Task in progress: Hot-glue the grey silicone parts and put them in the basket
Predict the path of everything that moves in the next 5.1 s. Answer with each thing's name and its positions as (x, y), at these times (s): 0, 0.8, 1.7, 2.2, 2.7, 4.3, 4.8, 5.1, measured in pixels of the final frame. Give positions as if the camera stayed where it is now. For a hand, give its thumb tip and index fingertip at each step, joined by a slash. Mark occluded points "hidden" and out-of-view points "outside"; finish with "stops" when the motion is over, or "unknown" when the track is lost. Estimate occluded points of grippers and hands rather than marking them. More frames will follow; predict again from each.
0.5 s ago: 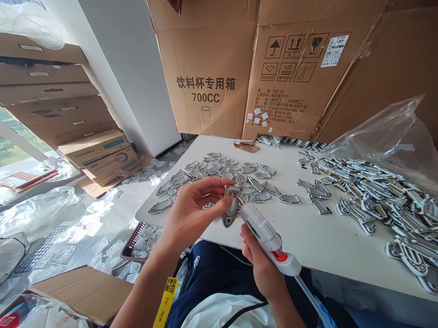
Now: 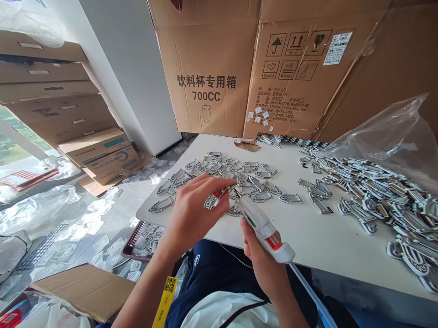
white hot glue gun: (261, 227) (293, 244) hidden hidden hidden hidden (274, 227) (280, 233)
grey silicone part: (218, 197) (225, 189) (267, 219) (287, 234) stops
grey silicone part: (320, 204) (320, 204) (320, 204) (308, 204) (244, 184) (240, 199) (227, 193) (231, 184)
left hand: (226, 191)/(236, 185) (229, 183)/(227, 173) (315, 201)/(329, 202) (310, 208)/(311, 205) (259, 181)/(247, 185) (253, 194)/(254, 197) (241, 190)/(246, 182) (238, 185)/(241, 179)
right hand: (241, 218)/(243, 230) (258, 221)/(258, 231) unknown

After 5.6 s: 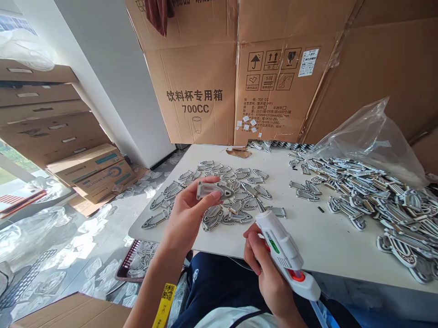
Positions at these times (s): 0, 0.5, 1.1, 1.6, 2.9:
white hot glue gun: (282, 249) (280, 247) (264, 241) (266, 238) (272, 231)
grey silicone part: (214, 191) (230, 198) (230, 202) (231, 202) (222, 191)
left hand: (222, 189)/(218, 180) (236, 201)/(225, 196) (236, 203)/(230, 192) (235, 205)/(231, 192) (227, 194)/(222, 183)
right hand: (251, 232)/(247, 240) (248, 230)/(242, 240) (241, 230)/(239, 242) (242, 225)/(247, 244) (245, 227)/(247, 245)

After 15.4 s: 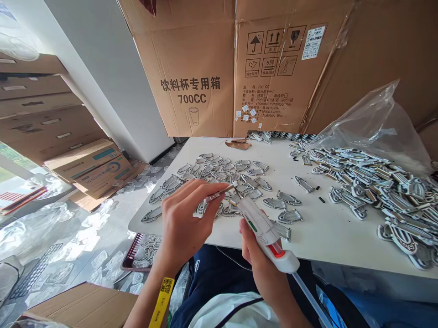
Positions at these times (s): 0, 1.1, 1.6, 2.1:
grey silicone part: (214, 198) (229, 188) (232, 195) (231, 192)
left hand: (224, 192)/(232, 191) (228, 191)/(223, 181) (233, 198)/(230, 189) (230, 198)/(231, 190)

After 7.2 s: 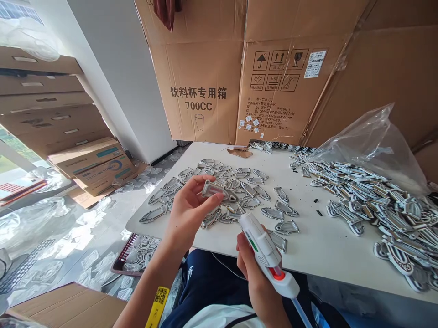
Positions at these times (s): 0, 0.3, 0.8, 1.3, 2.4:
grey silicone part: (219, 191) (224, 196) (231, 201) (233, 201) (226, 194)
left hand: (226, 193)/(215, 181) (227, 196)/(224, 191) (231, 203)/(224, 199) (234, 205)/(226, 200) (229, 197)/(206, 189)

